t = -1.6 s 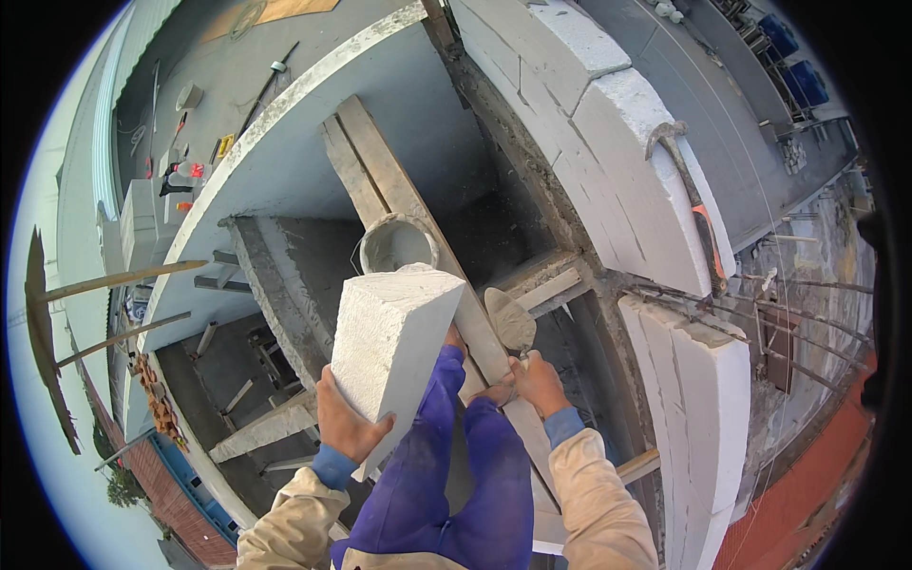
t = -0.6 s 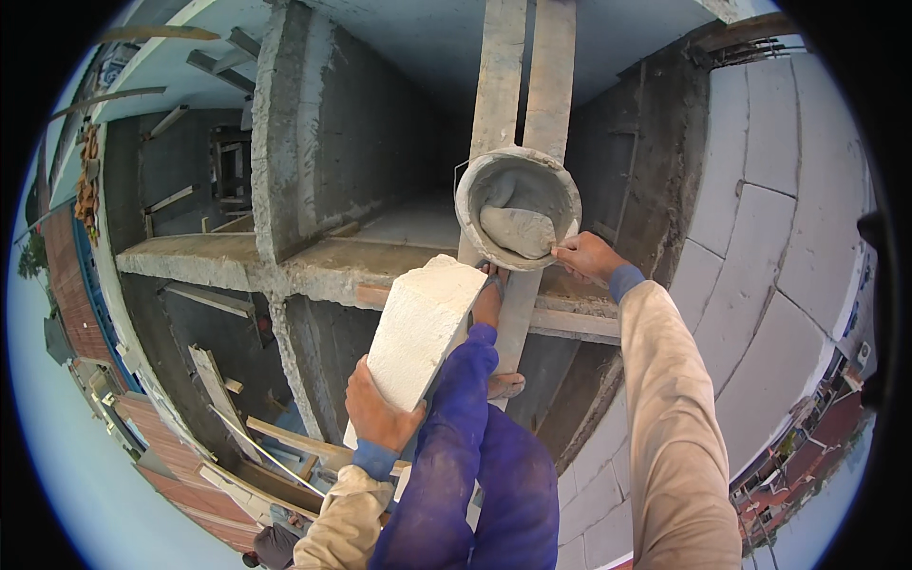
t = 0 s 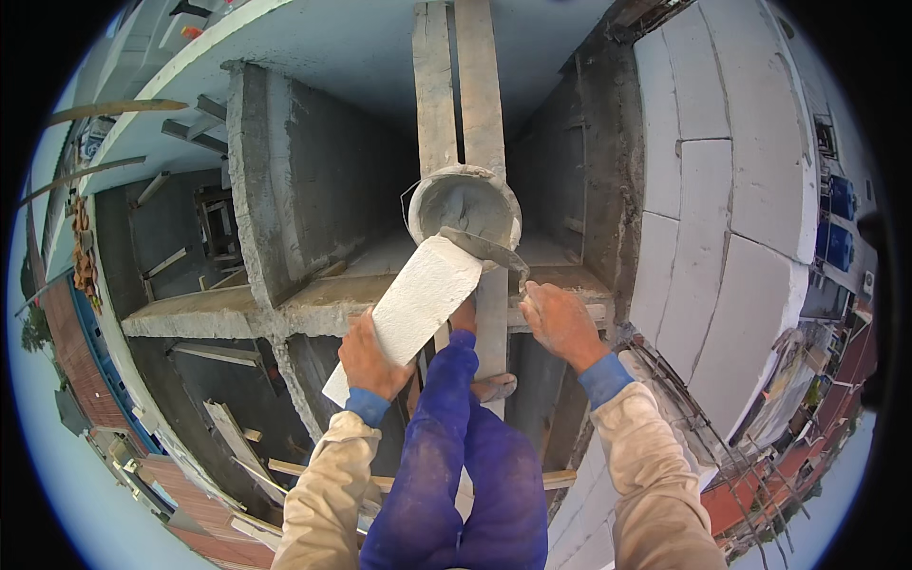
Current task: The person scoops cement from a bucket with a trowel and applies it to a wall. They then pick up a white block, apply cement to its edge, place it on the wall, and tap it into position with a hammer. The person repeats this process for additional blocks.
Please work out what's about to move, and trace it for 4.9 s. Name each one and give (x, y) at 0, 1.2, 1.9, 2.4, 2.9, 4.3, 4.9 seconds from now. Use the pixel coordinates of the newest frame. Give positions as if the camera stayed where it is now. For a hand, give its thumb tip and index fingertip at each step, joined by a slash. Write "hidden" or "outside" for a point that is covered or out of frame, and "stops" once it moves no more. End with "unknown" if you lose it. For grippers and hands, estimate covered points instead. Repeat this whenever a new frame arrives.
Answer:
white block: (408, 313) (406, 314) (407, 314) (402, 323) (403, 317) (417, 407) (736, 447)
trowel with wooden handle: (494, 255) (490, 276) (539, 272) (505, 298) (515, 278) hidden hidden
left hand: (408, 359)/(366, 310) (408, 362)/(367, 310) (402, 369)/(362, 313) (395, 369)/(359, 312) (402, 368)/(355, 316) (339, 518)/(341, 393) (608, 514)/(652, 389)
right hand: (523, 308)/(529, 287) (530, 347)/(532, 319) (564, 336)/(568, 309) (535, 371)/(541, 338) (524, 350)/(534, 325) (559, 547)/(561, 354) outside/(798, 442)

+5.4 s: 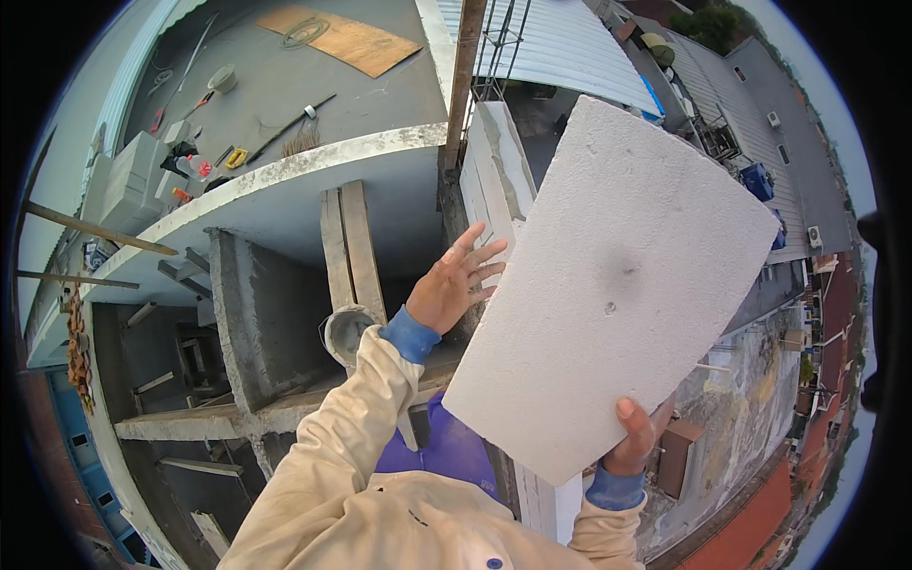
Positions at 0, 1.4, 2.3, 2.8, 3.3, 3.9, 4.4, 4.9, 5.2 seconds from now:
white block: (610, 285) (527, 134) (522, 134) (522, 137) (519, 134) stops
left hand: (455, 259)/(477, 244) (547, 276)/(517, 260) (548, 278)/(517, 261) (545, 279)/(514, 262) (543, 281)/(510, 262) (503, 212)/(482, 207) (517, 130)/(501, 139) (517, 129)/(500, 135) (523, 140)/(505, 147)
right hand: (627, 398)/(649, 344) (530, 127)/(549, 96) (521, 121)/(541, 95) (516, 118)/(541, 96) (547, 148)/(559, 134) (534, 151)/(548, 135) (532, 151)/(547, 134) (553, 394)/(568, 390) (542, 402)/(560, 393)

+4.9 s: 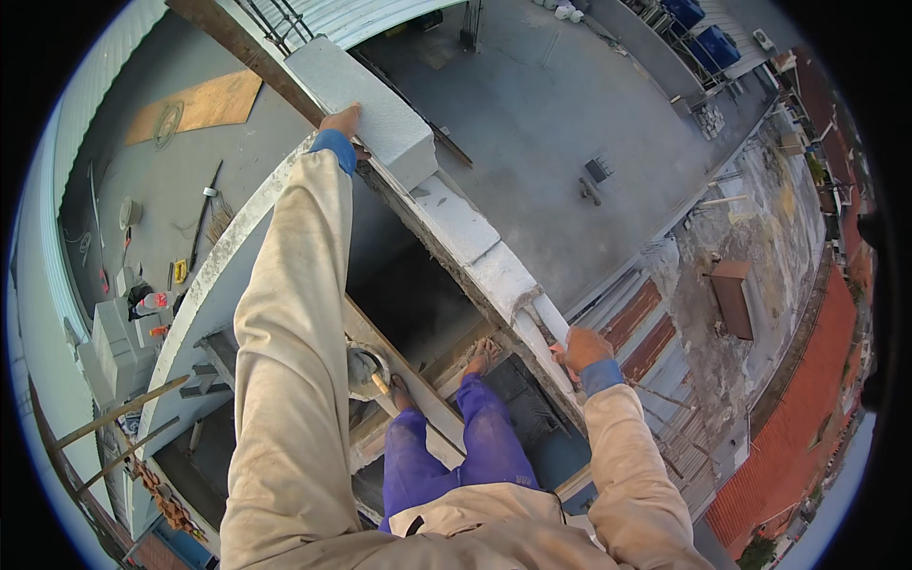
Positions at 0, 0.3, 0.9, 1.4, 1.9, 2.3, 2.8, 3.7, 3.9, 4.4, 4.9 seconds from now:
white block: (366, 111) (364, 109) (361, 106) (340, 101) (330, 95) (348, 98) (343, 92) (357, 107) stops
claw hammer: (547, 333) (545, 331) (560, 274) (328, 40) (325, 58) (322, 68) (330, 71) (426, 167) (426, 164) (358, 85) (384, 89)
left hand: (362, 103)/(354, 119) (375, 111)/(367, 126) (380, 112)/(374, 135) (380, 115)/(376, 138) (378, 114)/(372, 139) (371, 113)/(368, 136) (365, 116)/(366, 132) (370, 114)/(365, 130) (369, 115)/(364, 130) (355, 106)/(351, 122) (357, 105)/(347, 122)
right hand: (556, 358)/(573, 344) (553, 363)/(570, 344) (561, 305)/(570, 294) (345, 76)/(356, 59) (346, 85)/(353, 70) (348, 90)/(351, 77) (357, 96)/(358, 81) (452, 211)/(452, 178) (455, 208)/(455, 175) (391, 114)/(393, 92) (410, 128)/(416, 104)

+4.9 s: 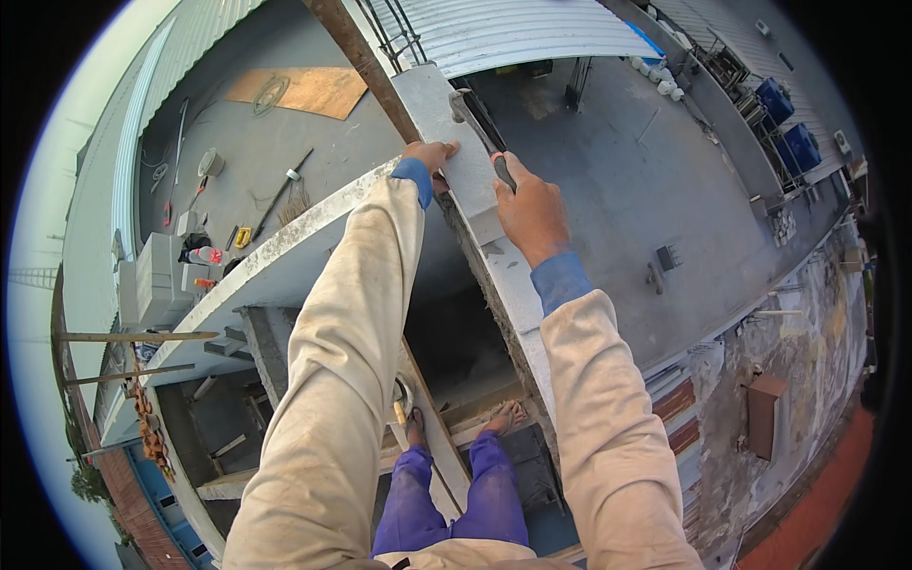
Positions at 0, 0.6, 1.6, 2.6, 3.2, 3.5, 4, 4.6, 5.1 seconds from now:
white block: (453, 147) (456, 149) (456, 147) (455, 149) (448, 142) (437, 133) (438, 132) (448, 140) (486, 154)
claw hammer: (486, 140) (506, 203) (508, 153) (502, 455) (452, 107) (429, 100) (439, 98) (481, 161) (443, 374)
left hand: (456, 144)/(442, 157) (459, 146)/(451, 158) (476, 148)/(465, 160) (404, 493)/(376, 482) (492, 234)/(476, 191) (496, 217)/(485, 187) (485, 206)/(482, 193) (486, 218)/(479, 189) (414, 487)/(386, 475)
right hand: (502, 187)/(513, 162) (521, 250)/(530, 217) (516, 211)/(530, 177) (502, 490)/(516, 469) (465, 141)/(473, 118) (446, 125)/(447, 105) (461, 136)/(463, 111) (506, 211)/(508, 179) (446, 420)/(458, 394)

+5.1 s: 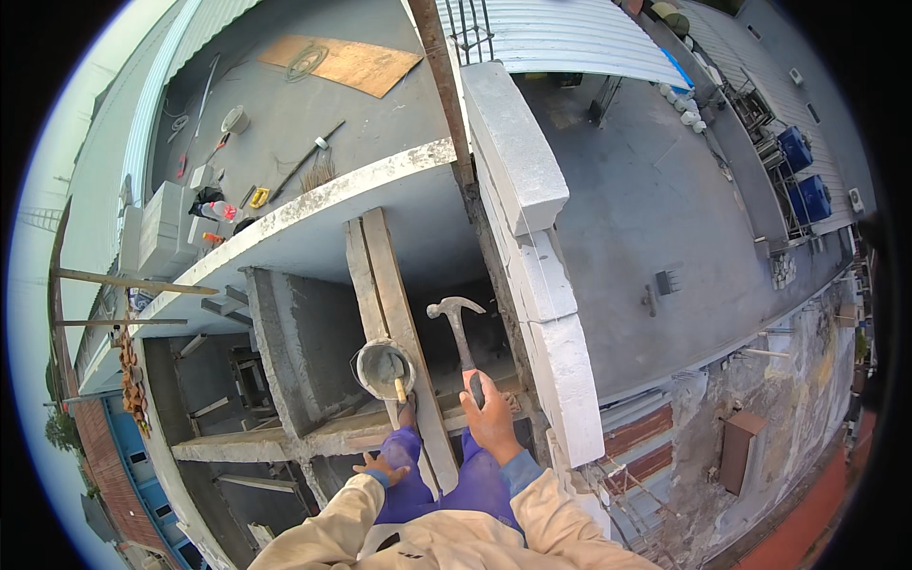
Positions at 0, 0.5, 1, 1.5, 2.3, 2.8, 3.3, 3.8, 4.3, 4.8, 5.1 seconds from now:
trowel with wooden handle: (395, 378) (395, 378) (395, 378) (405, 380) (422, 379) (420, 369) (415, 381) (427, 389) (400, 409) (403, 428) (410, 432)
cement bucket: (385, 369) (385, 369) (385, 369) (385, 369) (397, 372) (396, 372) (396, 375) (409, 367) (407, 399) (426, 400) (430, 404)
claw hammer: (465, 351) (456, 382) (383, 317) (394, 321) stops
left hand: (411, 463)/(382, 449) (420, 496)/(387, 480) (404, 490)/(382, 479) (383, 431)/(375, 424) (376, 379)/(360, 373) (376, 387)/(368, 384) (378, 400)/(369, 394) (402, 391)/(401, 384) (379, 419)/(383, 399) (373, 416)/(386, 392) (378, 423)/(391, 394)
right hand: (466, 393)/(478, 371) (458, 399)/(464, 391) (401, 320)/(392, 313) (407, 397)/(415, 389) (439, 397)/(448, 396) (440, 396)/(447, 388) (429, 408)/(437, 400) (446, 413)/(453, 404) (423, 433)/(428, 420) (412, 477)/(427, 452) (410, 485)/(429, 460)

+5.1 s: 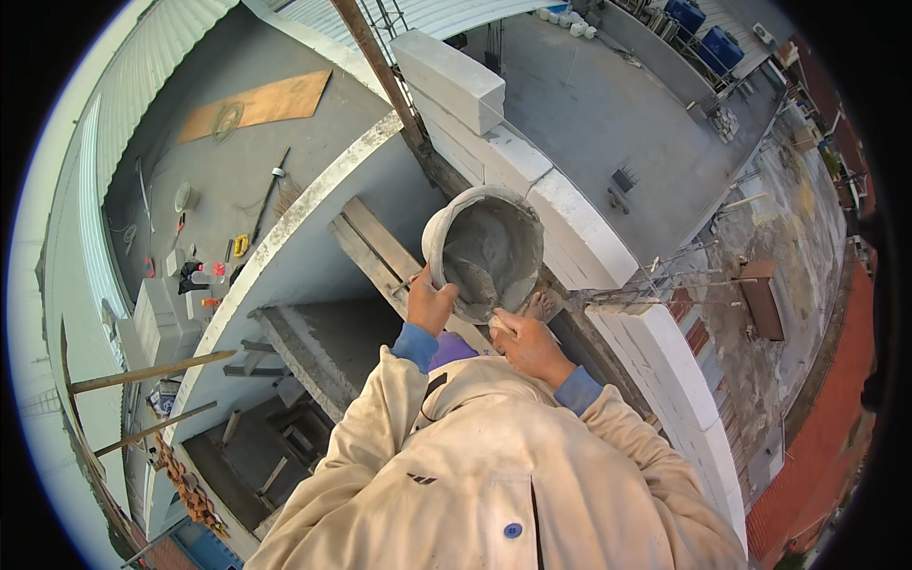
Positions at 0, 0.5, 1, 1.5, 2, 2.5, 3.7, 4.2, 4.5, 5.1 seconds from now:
trowel with wooden handle: (480, 285) (477, 309) (475, 323) (527, 234) (538, 155) (538, 183) (506, 303) (507, 304) (591, 250) (628, 277)
cement bucket: (484, 254) (464, 278) (458, 294) (455, 294) (448, 336) (446, 334) (512, 268) (486, 277) (458, 294) (439, 335)
left hand: (451, 289)/(450, 264) (429, 317)/(426, 291) (421, 331)/(421, 303) (435, 337)/(427, 316) (431, 378)/(422, 359) (423, 373)/(417, 353) (473, 290)/(478, 268) (448, 302)/(448, 281) (424, 325)/(420, 302) (403, 365)/(398, 345)
right hand: (504, 330)/(507, 308) (521, 342)/(503, 343) (511, 375)/(489, 368) (547, 275)/(528, 268) (539, 179)/(549, 168) (545, 189)/(550, 189) (514, 350)/(520, 336) (534, 346)/(514, 340) (587, 285)/(589, 277) (621, 283)/(621, 285)

